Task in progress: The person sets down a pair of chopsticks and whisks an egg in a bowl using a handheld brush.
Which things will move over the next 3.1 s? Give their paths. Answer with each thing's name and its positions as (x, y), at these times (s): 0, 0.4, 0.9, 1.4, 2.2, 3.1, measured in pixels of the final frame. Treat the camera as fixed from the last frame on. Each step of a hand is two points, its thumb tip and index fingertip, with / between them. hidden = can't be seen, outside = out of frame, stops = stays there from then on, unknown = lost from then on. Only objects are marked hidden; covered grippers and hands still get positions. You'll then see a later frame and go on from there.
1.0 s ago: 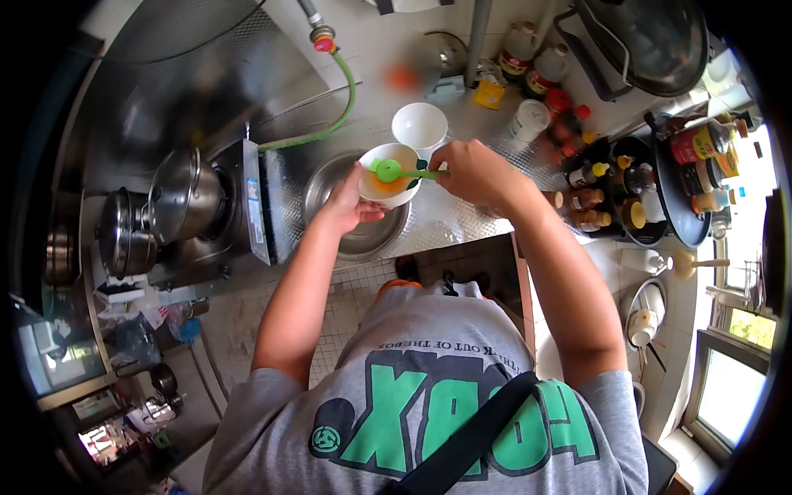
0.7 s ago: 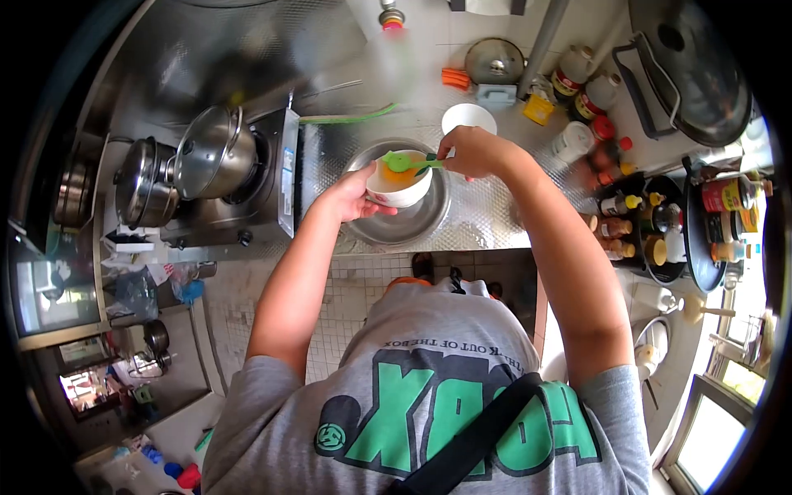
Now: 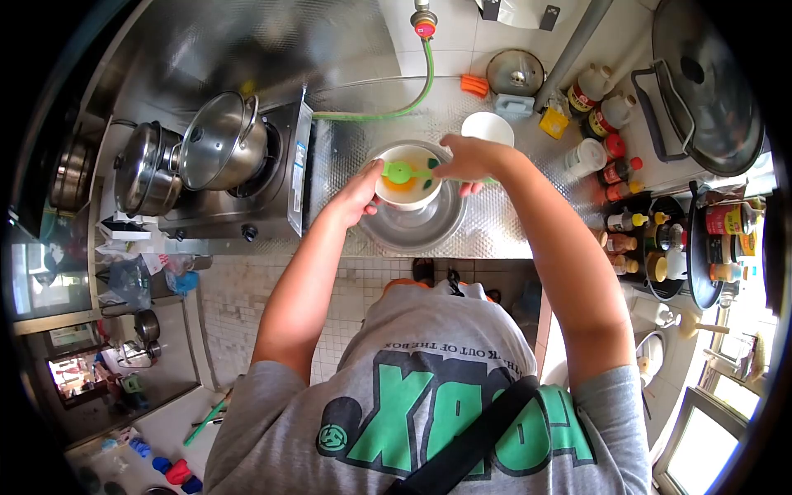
white bowl with floral pattern: (407, 177) (432, 188) (445, 176) (454, 174) (441, 183) (238, 337)
green handheld brush: (436, 174) (466, 204) (475, 194) (481, 192) (470, 209) (270, 348)
left hand: (382, 160)/(393, 172) (410, 148)/(421, 167) (408, 172)/(413, 168) (350, 173)/(356, 165) (339, 202)/(335, 197) (249, 466)/(247, 467)
right hand: (439, 176)/(443, 152) (447, 200)/(447, 187) (452, 195)/(455, 166) (458, 192)/(462, 167) (450, 205)/(454, 188) (254, 351)/(248, 334)

